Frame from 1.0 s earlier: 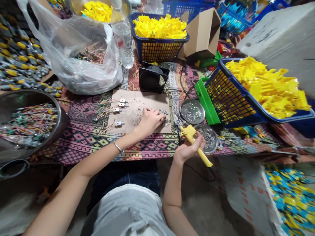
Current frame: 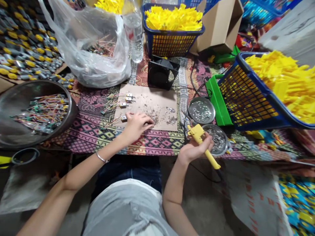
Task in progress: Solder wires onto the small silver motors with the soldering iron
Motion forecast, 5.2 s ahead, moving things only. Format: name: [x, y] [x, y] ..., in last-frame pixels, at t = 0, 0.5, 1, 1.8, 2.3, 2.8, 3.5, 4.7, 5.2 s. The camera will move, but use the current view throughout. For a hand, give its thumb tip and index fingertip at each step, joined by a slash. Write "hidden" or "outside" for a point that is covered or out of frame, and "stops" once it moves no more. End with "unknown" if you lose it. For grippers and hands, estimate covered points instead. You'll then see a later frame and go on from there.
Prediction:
yellow soldering iron: [198, 134] [197, 134] [197, 135] [193, 132] [193, 131] [189, 130] [188, 129] [190, 131] [187, 130]
left hand: [153, 125]/[153, 125] [154, 123]/[153, 123] [146, 123]/[148, 118] [109, 124]/[112, 121] [116, 126]/[120, 126] [111, 126]/[113, 126] [113, 131]/[114, 129] [110, 124]/[114, 124] [116, 131]/[122, 127]
right hand: [212, 137]/[205, 136] [211, 136]/[205, 136] [210, 136]/[205, 136] [206, 132]/[201, 132] [204, 131]/[202, 132] [201, 129]/[198, 130] [199, 128]/[196, 129] [203, 131]/[199, 130] [198, 129]/[195, 130]

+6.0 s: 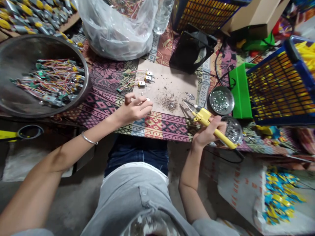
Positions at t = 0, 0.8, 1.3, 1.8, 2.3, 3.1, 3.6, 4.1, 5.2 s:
yellow soldering iron: [204, 118] [201, 118] [201, 117] [199, 118] [197, 118] [198, 119] [197, 120] [196, 119] [203, 123]
small silver motor with wires: [147, 100] hidden hidden hidden [151, 93] hidden hidden hidden hidden
left hand: [148, 107]/[149, 112] [158, 99]/[162, 103] [169, 99]/[168, 102] [170, 99]/[168, 103] [168, 99]/[169, 104] [167, 101]/[166, 106] [166, 103]/[167, 107] [167, 102]/[168, 106] [169, 102]/[168, 105]
right hand: [221, 118]/[212, 126] [217, 117]/[209, 122] [215, 116]/[209, 123] [213, 117]/[207, 122] [211, 117]/[207, 124] [212, 118]/[206, 124] [211, 118]/[206, 124] [209, 117]/[204, 125] [221, 123]/[211, 124]

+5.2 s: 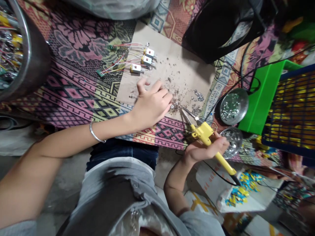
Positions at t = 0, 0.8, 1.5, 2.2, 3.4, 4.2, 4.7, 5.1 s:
left hand: [169, 101]/[167, 104] [170, 103]/[173, 105] [169, 102]/[172, 105] [171, 102]/[171, 104] [170, 102]/[169, 106] [118, 105]/[110, 130] [98, 144]/[102, 142] [103, 142]/[107, 146]
right hand: [226, 141]/[213, 138] [225, 140]/[213, 139] [221, 138]/[211, 138] [220, 137]/[210, 137] [224, 139]/[214, 139] [227, 141]/[215, 139] stops

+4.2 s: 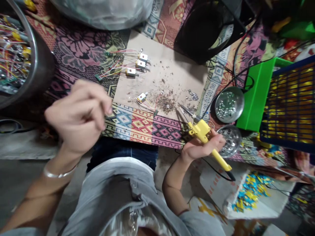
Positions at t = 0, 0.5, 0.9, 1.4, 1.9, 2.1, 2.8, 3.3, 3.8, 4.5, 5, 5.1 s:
yellow soldering iron: [202, 131] [203, 132] [203, 131] [203, 131] [204, 131] [203, 131] [202, 132] [202, 131] [191, 138] [190, 136] [196, 137] [196, 138]
small silver motor with wires: [142, 98] [142, 98] [142, 98] [142, 98] [142, 98] [142, 98] [147, 98] [150, 98] hidden hidden hidden hidden
left hand: [111, 103]/[105, 127] [98, 146]/[103, 144] [103, 143]/[107, 147] [138, 127]/[117, 132] [145, 117]/[126, 123] [144, 113]/[128, 128] [156, 105]/[160, 103] [156, 111]/[162, 111] [160, 103]/[164, 105] [159, 98]/[160, 106] [161, 99]/[161, 108] [160, 99]/[161, 108]
right hand: [222, 138]/[211, 136] [222, 138]/[211, 137] [223, 137]/[213, 136] [223, 137]/[213, 136] [224, 138]/[213, 135] [223, 138]/[213, 135] [222, 136]/[212, 134] [221, 136]/[211, 134] [209, 146]/[198, 148] [205, 143]/[196, 148] [209, 148]/[200, 144] [209, 147]/[200, 145]

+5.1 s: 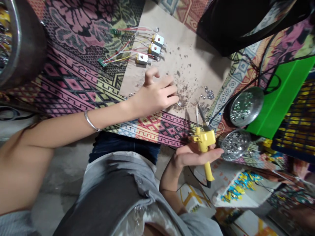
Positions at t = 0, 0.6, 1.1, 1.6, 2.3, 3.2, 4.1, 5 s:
yellow soldering iron: [205, 140] [203, 140] [193, 140] [189, 139] [189, 138] [191, 140] [193, 141] [195, 141]
right hand: [220, 152]/[209, 149] [220, 154]/[208, 151] [206, 152]/[199, 152] [199, 152]/[195, 151] [198, 149]/[193, 149] [202, 154]/[196, 151] [202, 156]/[199, 150] [206, 157]/[201, 151]

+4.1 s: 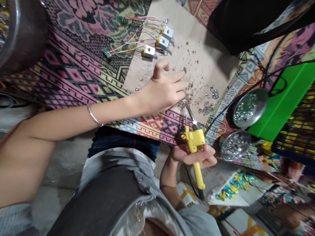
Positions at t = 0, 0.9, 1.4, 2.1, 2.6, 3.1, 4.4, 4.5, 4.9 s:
yellow soldering iron: [195, 140] [198, 140] [200, 141] [199, 143] [202, 141] stops
small silver motor with wires: hidden hidden [160, 85] [151, 90] [151, 90] [151, 90] [151, 90] [151, 90] [145, 91]
left hand: [181, 92]/[174, 102] [178, 95]/[179, 99] [163, 108]/[159, 105] [125, 123]/[122, 86] [99, 156]/[104, 150] [100, 151]/[105, 147] [113, 105]/[114, 96] [112, 104]/[118, 97] [121, 111]/[117, 110]
right hand: [205, 155]/[201, 149] [208, 156]/[203, 150] [212, 156]/[205, 150] [212, 156]/[204, 151] [216, 152]/[207, 149] [215, 151]/[207, 149] [217, 150]/[208, 148] stops

